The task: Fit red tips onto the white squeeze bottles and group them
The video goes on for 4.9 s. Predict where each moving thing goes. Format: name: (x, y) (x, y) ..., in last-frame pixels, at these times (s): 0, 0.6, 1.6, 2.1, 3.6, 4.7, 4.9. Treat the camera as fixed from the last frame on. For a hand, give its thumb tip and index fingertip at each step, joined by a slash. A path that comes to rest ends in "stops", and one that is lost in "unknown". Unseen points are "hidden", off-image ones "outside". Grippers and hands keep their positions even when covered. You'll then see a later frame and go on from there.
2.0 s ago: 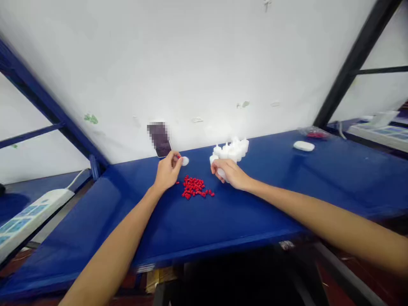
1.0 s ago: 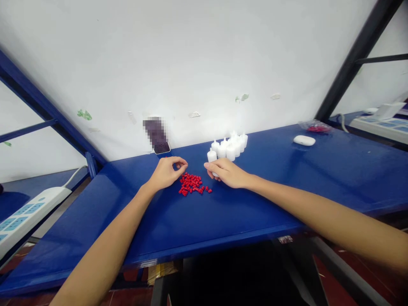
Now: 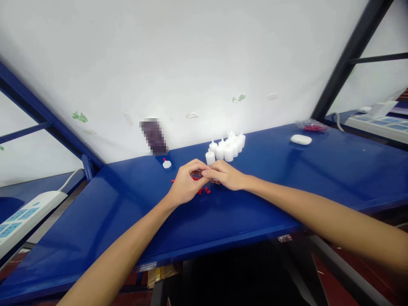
left hand: (212, 174)/(212, 174) (212, 174)/(212, 174) (168, 157)/(166, 158) (175, 184)/(171, 181) (210, 167)/(211, 167) (214, 175)/(213, 172) (214, 176)/(213, 172)
right hand: (201, 172)/(217, 183) (201, 172)/(215, 183) (204, 174)/(207, 181) (202, 172)/(202, 174) (206, 161)/(213, 183) (205, 171)/(217, 185) (207, 173)/(212, 179)

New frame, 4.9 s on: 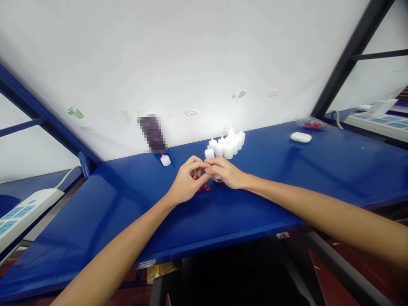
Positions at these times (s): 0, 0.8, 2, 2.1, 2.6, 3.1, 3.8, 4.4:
white squeeze bottle: (217, 175) (216, 175) (159, 150) (163, 154) hidden hidden hidden hidden
left hand: (213, 173)/(213, 170) (211, 173)/(212, 169) (155, 149)/(154, 149) (160, 152)/(159, 152) (176, 161)/(177, 162) (192, 174)/(194, 174) (194, 169)/(196, 169) (205, 166)/(204, 163)
right hand: (207, 171)/(211, 176) (206, 166)/(204, 170) (212, 167)/(206, 166) (212, 165)/(207, 166) (211, 159)/(206, 165) (210, 166)/(213, 173) (207, 160)/(204, 168) (207, 167)/(207, 172)

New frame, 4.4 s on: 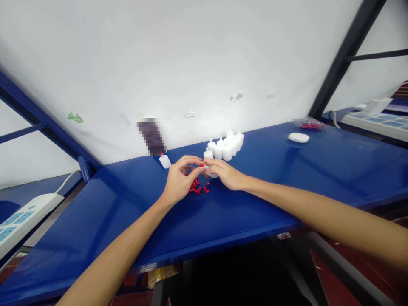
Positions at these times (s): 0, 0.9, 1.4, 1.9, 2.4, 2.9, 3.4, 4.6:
white squeeze bottle: (212, 172) (209, 171) (167, 173) (172, 167) stops
white squeeze bottle: (208, 155) (208, 155) (208, 155) (207, 158) (207, 158) (207, 163) (210, 165) (208, 170)
left hand: (204, 168)/(203, 165) (203, 167)/(203, 165) (170, 170)/(167, 170) (168, 166)/(170, 164) (182, 173)/(185, 173) (184, 174)/(189, 175) (193, 177)/(195, 178) (200, 172)/(205, 172)
right hand: (206, 169)/(207, 174) (205, 168)/(203, 172) (211, 141)/(207, 136) (206, 148)/(202, 145) (206, 152)/(201, 149) (206, 157)/(203, 156) (209, 159)/(204, 158) (196, 172)/(208, 176)

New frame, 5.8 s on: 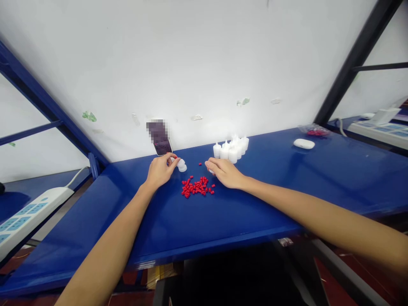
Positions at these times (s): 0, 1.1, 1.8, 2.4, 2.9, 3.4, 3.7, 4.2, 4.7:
white squeeze bottle: (212, 169) (214, 164) (213, 171) (217, 173) (177, 157) (178, 158) stops
left hand: (179, 159)/(178, 160) (200, 163)/(197, 165) (201, 172)/(203, 169) (210, 176)/(213, 176) (172, 152)/(173, 152) (178, 157)/(178, 152) (189, 166)/(189, 166) (200, 173)/(199, 174) (209, 164)/(209, 164)
right hand: (206, 163)/(212, 172) (210, 162)/(205, 161) (209, 170)/(206, 175) (207, 175)/(217, 180) (209, 165)/(204, 164) (211, 169)/(204, 165) (212, 170)/(206, 170) (211, 171)/(206, 171) (209, 169)/(210, 172)

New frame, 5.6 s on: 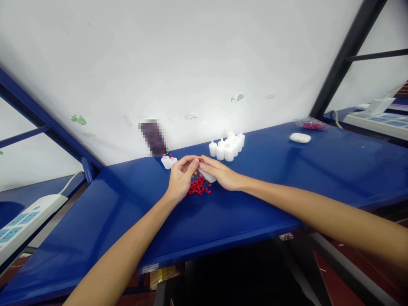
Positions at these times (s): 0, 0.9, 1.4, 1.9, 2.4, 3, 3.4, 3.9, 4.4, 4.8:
white squeeze bottle: (208, 174) (213, 173) (190, 162) (175, 165) hidden hidden hidden hidden (177, 168) (177, 168)
small red tip: hidden hidden hidden hidden hidden (199, 162) (206, 180) (215, 204) (211, 189) (208, 178)
left hand: (200, 160)/(201, 161) (208, 171)/(210, 168) (187, 158)/(187, 158) (176, 167)/(169, 174) (186, 179)/(186, 181) (199, 162)/(199, 164) (205, 164)/(204, 164) (203, 167)/(205, 165) (219, 210)/(213, 203) (218, 195)/(213, 198)
right hand: (200, 164)/(199, 172) (202, 167)/(206, 178) (207, 161)/(202, 165) (209, 160)/(204, 163) (208, 163)/(204, 168) (207, 170)/(205, 177) (203, 159)/(207, 179) (200, 164)/(208, 180) (200, 169)/(211, 172) (206, 157)/(210, 173)

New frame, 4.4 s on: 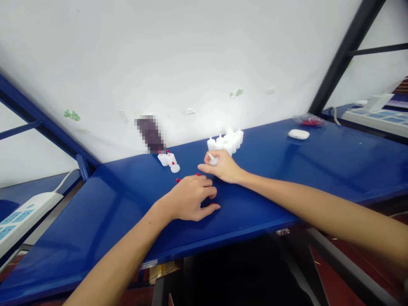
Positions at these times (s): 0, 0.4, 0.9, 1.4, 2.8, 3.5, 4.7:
white squeeze bottle: (213, 160) (213, 166) (211, 170) (213, 174) (171, 160) hidden hidden
white squeeze bottle: (228, 150) (228, 150) (228, 150) (228, 150) (227, 149) (227, 150) (215, 164)
small red tip: (209, 186) (206, 174) (202, 160) hidden (171, 159) hidden hidden
left hand: (217, 206)/(211, 200) (216, 192)/(211, 195) (204, 165)/(208, 173) (207, 169)/(209, 166) (174, 160)/(172, 161) (190, 170)/(192, 170) (193, 174)/(202, 174)
right hand: (198, 166)/(209, 168) (204, 154)/(208, 169) (201, 157)/(207, 176) (201, 167)/(202, 172) (227, 134)/(224, 134) (227, 140)/(223, 140) (208, 160)/(204, 161)

